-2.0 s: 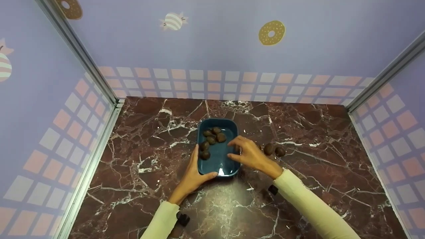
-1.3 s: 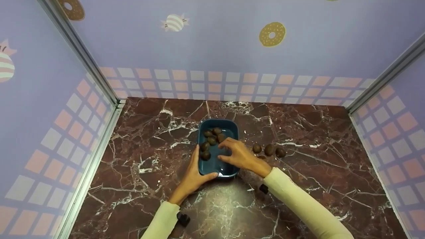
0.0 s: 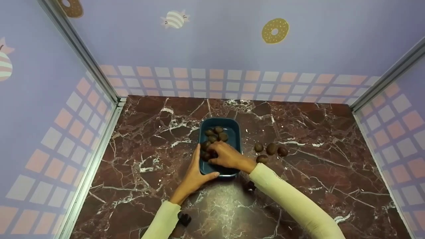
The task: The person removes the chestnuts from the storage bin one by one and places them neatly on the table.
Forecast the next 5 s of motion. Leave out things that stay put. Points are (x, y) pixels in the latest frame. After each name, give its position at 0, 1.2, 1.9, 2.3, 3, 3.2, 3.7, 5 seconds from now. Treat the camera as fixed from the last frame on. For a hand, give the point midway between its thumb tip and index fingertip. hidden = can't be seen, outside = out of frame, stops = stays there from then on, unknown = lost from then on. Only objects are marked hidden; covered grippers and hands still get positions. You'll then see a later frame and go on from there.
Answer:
brown chestnut: (207, 156) (217, 154) (230, 150) (237, 150) (255, 152) (260, 154) (271, 160) (273, 162)
right hand: (206, 154) (216, 152) (228, 148) (235, 149) (253, 151) (258, 153) (269, 158) (272, 159)

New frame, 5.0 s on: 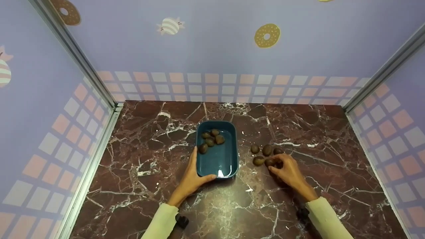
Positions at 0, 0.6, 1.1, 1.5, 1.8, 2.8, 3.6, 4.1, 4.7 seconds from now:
right hand: (268, 161) (268, 161) (270, 157) (268, 154) (262, 153) (233, 145) (221, 142) (216, 140) (217, 140)

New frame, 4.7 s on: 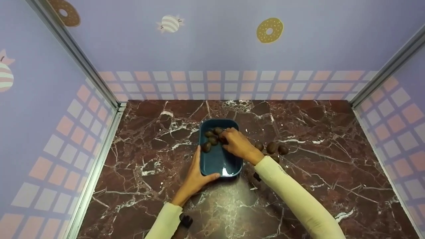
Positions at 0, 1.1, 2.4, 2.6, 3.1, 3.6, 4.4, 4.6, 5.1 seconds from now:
brown chestnut: (222, 139) (221, 141) (228, 154) (229, 155) (235, 157) (242, 156) (257, 157) (261, 159) (273, 159)
right hand: (220, 138) (219, 140) (226, 152) (227, 153) (232, 155) (239, 155) (254, 157) (259, 158) (270, 158)

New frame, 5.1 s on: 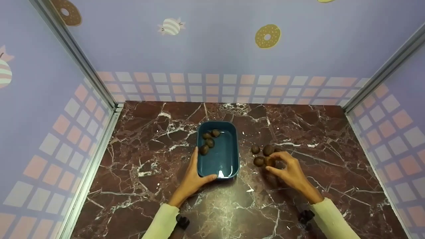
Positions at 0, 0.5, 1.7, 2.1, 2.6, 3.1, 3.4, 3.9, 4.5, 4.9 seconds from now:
brown chestnut: (270, 161) (279, 163) stops
right hand: (266, 160) (275, 161) (279, 161) (279, 160) (279, 158) (274, 146) (264, 144) (249, 142) (233, 144) (224, 145)

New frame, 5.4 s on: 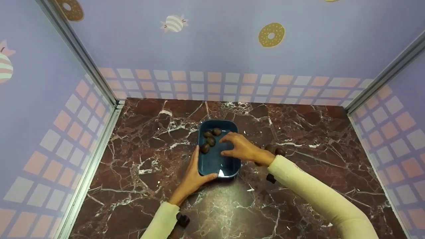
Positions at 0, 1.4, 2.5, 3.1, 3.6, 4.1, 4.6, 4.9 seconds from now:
brown chestnut: (205, 148) (205, 152) (207, 159) (224, 151) (241, 149) (250, 152) (253, 158) (254, 163)
right hand: (217, 145) (204, 151) (206, 158) (222, 149) (238, 147) (248, 151) (250, 157) (251, 161)

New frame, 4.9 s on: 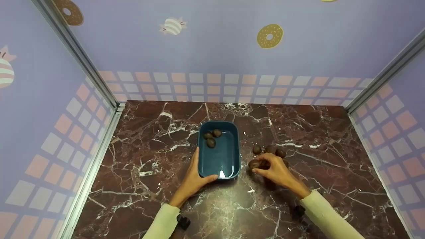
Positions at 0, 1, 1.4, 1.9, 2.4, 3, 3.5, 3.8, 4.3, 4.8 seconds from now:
brown chestnut: (254, 164) (259, 170) (262, 173) stops
right hand: (251, 163) (257, 168) (259, 172) (260, 173) (260, 173) (262, 167) (257, 156) (250, 153) (243, 148) (233, 147)

